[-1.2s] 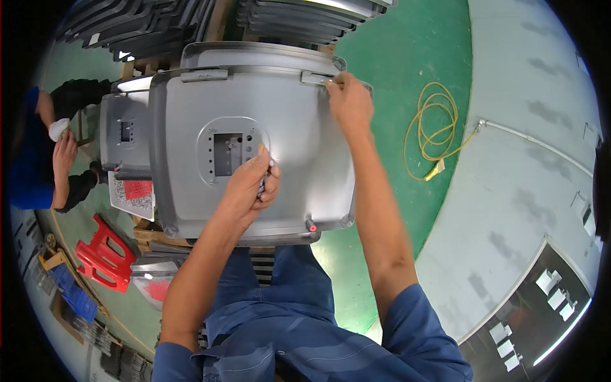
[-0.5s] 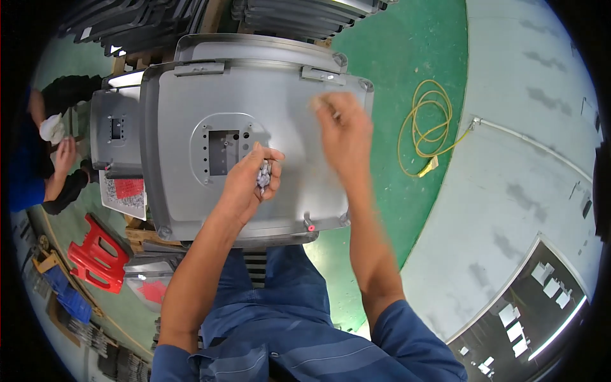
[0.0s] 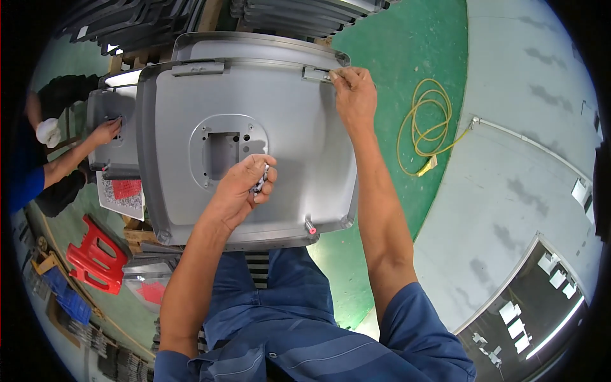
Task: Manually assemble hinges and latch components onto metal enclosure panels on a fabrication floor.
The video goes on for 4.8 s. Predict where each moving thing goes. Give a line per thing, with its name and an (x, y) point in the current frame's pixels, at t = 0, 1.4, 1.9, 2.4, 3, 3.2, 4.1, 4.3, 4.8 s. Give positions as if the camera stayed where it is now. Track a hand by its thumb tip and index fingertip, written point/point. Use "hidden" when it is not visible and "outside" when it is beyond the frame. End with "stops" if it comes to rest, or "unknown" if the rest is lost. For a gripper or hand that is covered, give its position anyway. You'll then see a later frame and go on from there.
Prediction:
handful of small metal pins: (260, 180) hidden (178, 205) (169, 189) (183, 193) stops
left hand: (264, 160)/(273, 163) (211, 149)/(219, 169) (184, 160)/(188, 182) (165, 148)/(180, 173) (177, 158)/(203, 175) (177, 158)/(199, 175) stops
right hand: (334, 77)/(336, 74) (228, 170)/(216, 157) (196, 188)/(180, 185) (177, 161)/(172, 156) (223, 67)/(228, 62) (221, 66)/(226, 60) (204, 59)/(211, 53) (204, 61)/(210, 56) (203, 65)/(203, 63)

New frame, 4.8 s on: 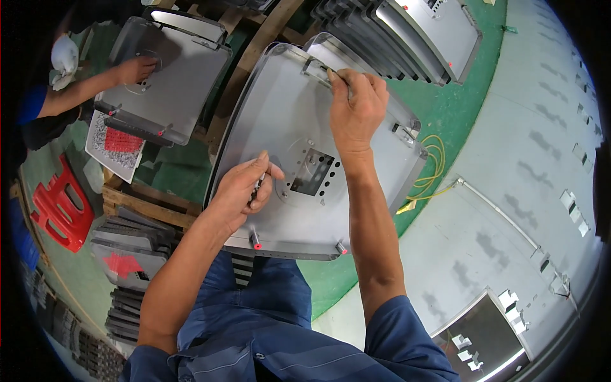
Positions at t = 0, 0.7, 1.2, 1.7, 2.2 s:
large gray metal enclosure panel: (313, 159) (313, 159) (313, 159) (309, 165) (169, 153)
left hand: (263, 152)/(278, 177) (243, 136)/(256, 144) (228, 147)/(207, 153) (199, 152)/(193, 152) (116, 211)/(120, 219)
right hand: (334, 77)/(341, 77) (336, 82)/(345, 77) (396, 204)/(388, 209) (397, 211)/(396, 214) (296, 77)/(314, 82)

